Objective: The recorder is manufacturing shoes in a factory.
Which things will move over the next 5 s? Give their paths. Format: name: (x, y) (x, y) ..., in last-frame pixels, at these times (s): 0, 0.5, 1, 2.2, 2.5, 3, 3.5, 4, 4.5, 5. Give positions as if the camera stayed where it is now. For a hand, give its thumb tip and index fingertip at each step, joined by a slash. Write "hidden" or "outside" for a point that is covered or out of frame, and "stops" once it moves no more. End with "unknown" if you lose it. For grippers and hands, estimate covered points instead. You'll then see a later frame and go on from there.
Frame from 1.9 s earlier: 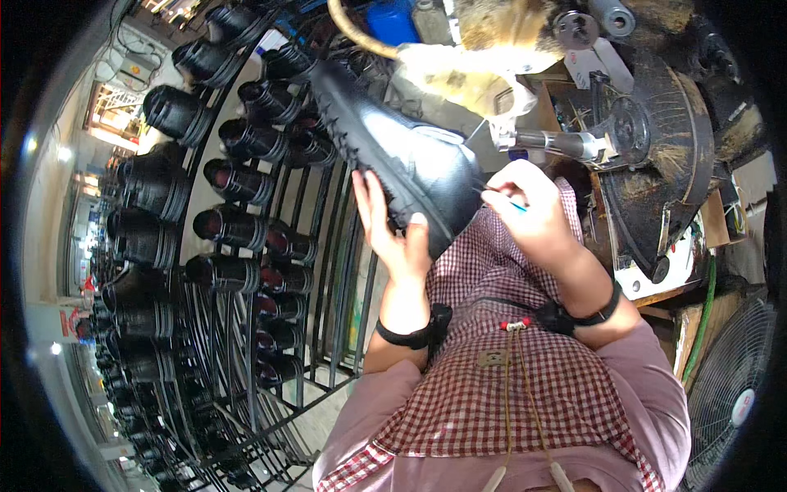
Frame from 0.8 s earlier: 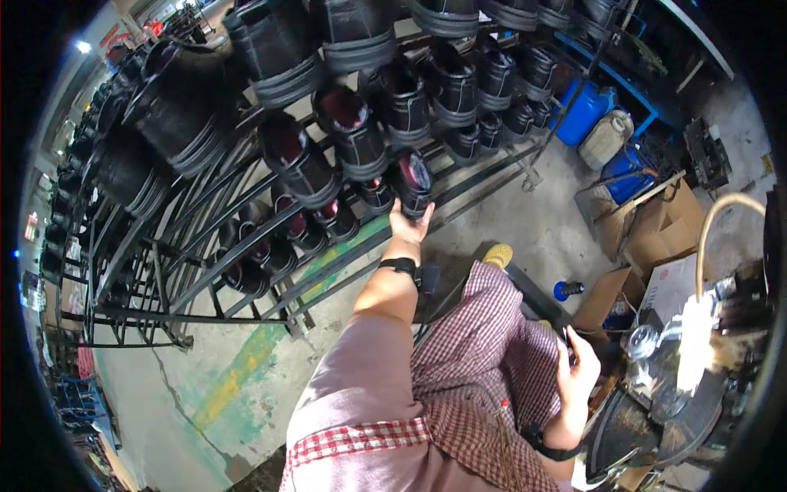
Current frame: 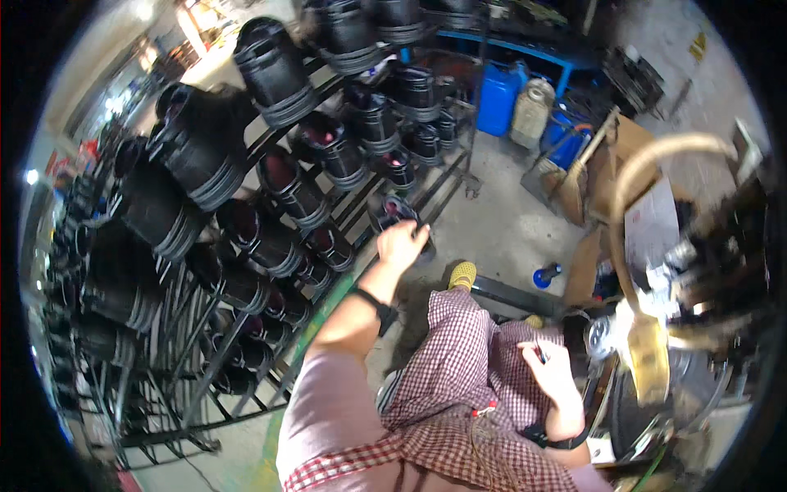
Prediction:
black leather boot: (400, 224) (531, 368) (576, 333) (593, 336) (585, 366) (584, 365) (587, 352) (584, 326) (589, 345) (583, 378)
blue-handled thread snips: (540, 354) (565, 369) (634, 335) (620, 364) (621, 375) hidden hidden hidden hidden hidden
left hand: (425, 228)/(412, 232) (474, 390)/(471, 315) (557, 330)/(542, 263) (570, 305)/(558, 279) (561, 360)/(558, 307) (561, 394)/(571, 329) (573, 368)/(575, 298) (569, 286)/(579, 274) (602, 272)/(604, 264) (573, 330)/(563, 280)
right hand: (525, 350)/(524, 348) (545, 377)/(543, 359) (627, 318)/(610, 326) (604, 351)/(607, 359) (608, 359)/(611, 371) (623, 342)/(621, 329) (621, 327)/(634, 303) (620, 308)/(625, 290) (601, 350)/(608, 340) (611, 378)/(620, 355)

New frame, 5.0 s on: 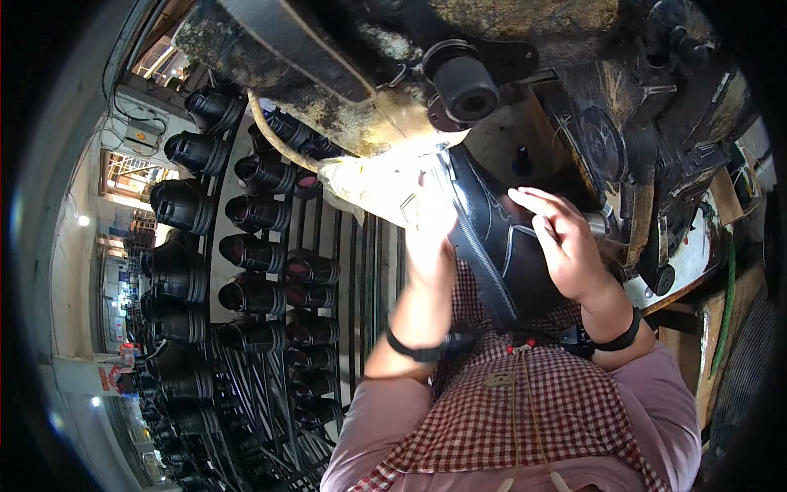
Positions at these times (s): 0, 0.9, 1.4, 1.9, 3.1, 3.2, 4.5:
black leather boot: (498, 240) (473, 217) (472, 192) (387, 225) (314, 233) stops
black leather boot: (252, 335) (252, 335) (252, 335) (252, 335) (252, 335) (252, 335) (389, 232)
blue-handled thread snips: hidden (539, 251) (573, 212) (462, 257) (471, 223) (472, 225) (543, 177)
left hand: (437, 210)/(415, 178) (420, 201)/(394, 169) (421, 199)/(408, 163) (405, 273)/(345, 246) (345, 245)/(343, 238) (348, 241)/(345, 235) (396, 270)/(332, 242)
right hand: (535, 220)/(520, 192) (544, 206)/(517, 182) (585, 200)/(569, 193) (451, 258)/(460, 247) (467, 230)/(460, 214) (467, 231)/(460, 214) (511, 175)/(509, 188)

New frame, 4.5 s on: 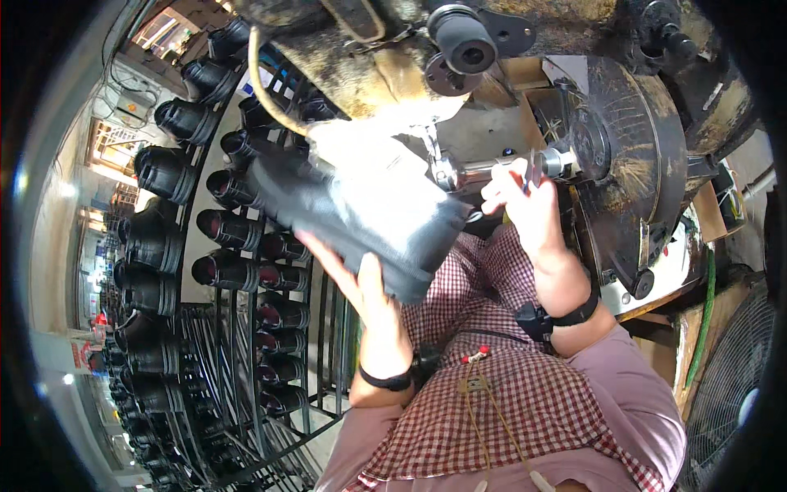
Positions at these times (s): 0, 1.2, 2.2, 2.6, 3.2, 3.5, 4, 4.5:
black leather boot: (369, 215) (463, 187) (459, 221) (453, 210) (449, 195) (459, 193) (471, 237) (478, 245)
blue-handled thread snips: (529, 175) (537, 189) hidden hidden hidden hidden hidden hidden
left hand: (374, 254)/(310, 221) (404, 213)/(407, 187) (437, 235)/(409, 190) (441, 226)/(417, 167) (389, 164)/(412, 145) (399, 148)/(431, 143) (421, 151)/(416, 126) (451, 271)/(424, 209)
right hand: (497, 170)/(494, 182) (502, 188)/(521, 194) (522, 180)/(514, 161) (513, 156)/(499, 125) (500, 140)/(491, 129) (506, 167)/(503, 161) (519, 234)/(510, 190) (545, 205)/(515, 193)

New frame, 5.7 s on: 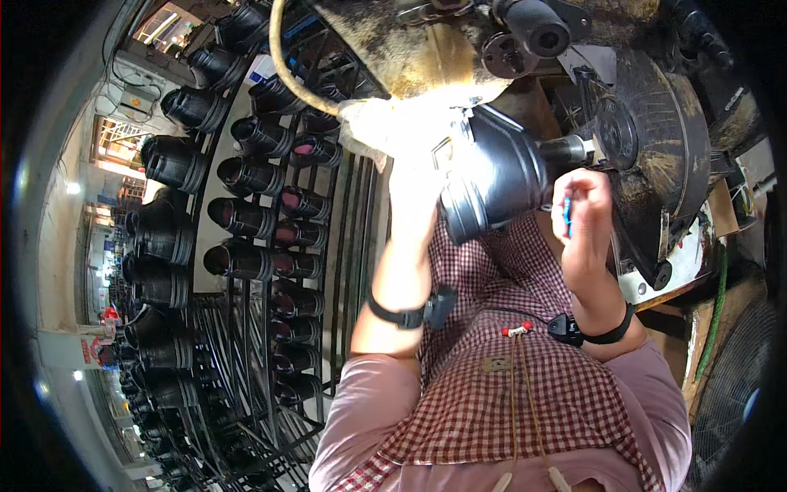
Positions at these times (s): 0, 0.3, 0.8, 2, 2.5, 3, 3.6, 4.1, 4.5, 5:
black leather boot: (489, 172) (396, 205) (418, 217) (232, 315) stops
black leather boot: (237, 261) (237, 261) (237, 261) (229, 271) (445, 222) (433, 189) (484, 176) (483, 173) (484, 202) (484, 208)
blue-handled thread snips: (568, 213) (512, 226) hidden (447, 266) (499, 228) (561, 144) (549, 196) (559, 173) (567, 184) (557, 194)
left hand: (437, 152)/(427, 126) (395, 246)/(340, 211) (378, 270)/(361, 205) (245, 252)/(237, 261) (437, 273)/(417, 249) (407, 216)/(380, 180) (443, 175)/(423, 134) (428, 158)/(439, 142) (431, 183)/(440, 167) (477, 266)/(444, 200)
right hand: (577, 200)/(562, 185) (492, 226)/(500, 218) (484, 239)/(476, 222) (432, 275)/(421, 260) (477, 255)/(487, 246) (542, 134)/(534, 151) (508, 209)/(511, 185) (521, 177)/(533, 172) (534, 179)/(549, 187) (557, 160)/(538, 148)

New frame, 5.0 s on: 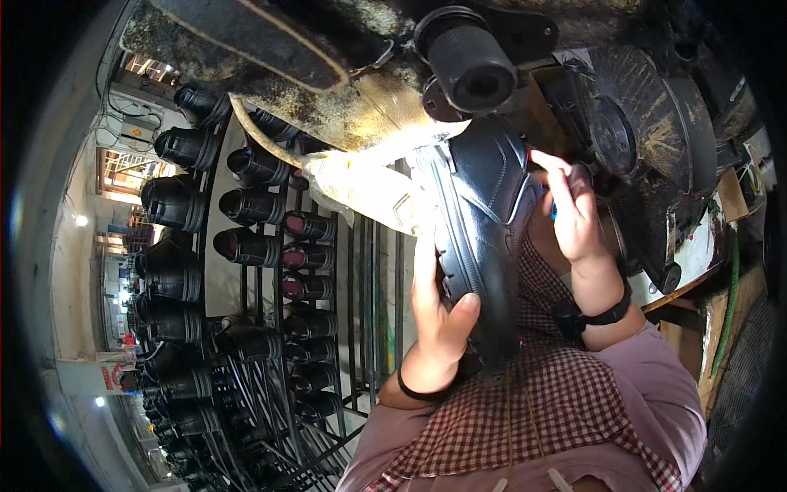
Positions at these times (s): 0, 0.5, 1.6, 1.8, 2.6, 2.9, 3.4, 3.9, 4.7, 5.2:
black leather boot: (480, 228) (475, 224) (487, 212) (497, 242) (509, 249) (498, 238) (474, 210) (476, 187) (371, 252) (321, 298)
blue-handled thread snips: (555, 207) hidden hidden hidden (580, 205) (586, 216) hidden hidden (478, 246) (444, 278)
left hand: (471, 296)/(436, 227) (438, 208)/(427, 172) (403, 146)/(427, 133) (397, 129)/(417, 115) (489, 291)/(451, 217) (442, 245)/(435, 202) (426, 191)/(404, 161) (417, 182)/(399, 150) (367, 297)/(335, 252) (309, 326)/(308, 292)
right hand: (553, 170)/(531, 159) (532, 154)/(514, 123) (532, 198)/(528, 180) (540, 226)/(528, 191) (560, 195)/(528, 183) (569, 209)/(528, 197) (540, 216)/(515, 192) (582, 197)/(565, 189) (450, 253)/(451, 238) (444, 282)/(429, 267)

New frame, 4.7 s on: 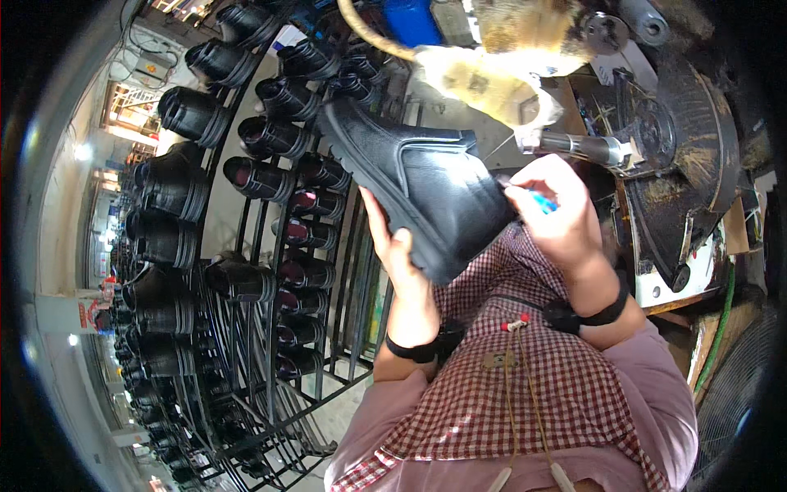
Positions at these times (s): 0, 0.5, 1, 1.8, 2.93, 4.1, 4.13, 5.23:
black leather boot: (418, 184) (338, 234) (249, 241) stops
black leather boot: (258, 180) (258, 180) (258, 180) (457, 191) (523, 169) (526, 197) (527, 200) (514, 171)
blue-handled thread snips: (531, 197) (485, 227) (483, 221) (507, 199) (590, 198) (612, 177) (613, 176) hidden
left hand: (403, 231)/(372, 183) (318, 263)/(323, 228) (280, 242)/(295, 222) (478, 254)/(461, 259) (492, 132)/(488, 109) (509, 202)/(480, 154) (523, 218)/(482, 157) (538, 186)/(495, 116)
right hand: (502, 199)/(507, 184) (483, 232)/(472, 213) (477, 224)/(467, 202) (483, 220)/(504, 215) (546, 202)/(551, 176) (578, 164)/(597, 175) (579, 163)/(597, 174) (573, 127)/(561, 96)

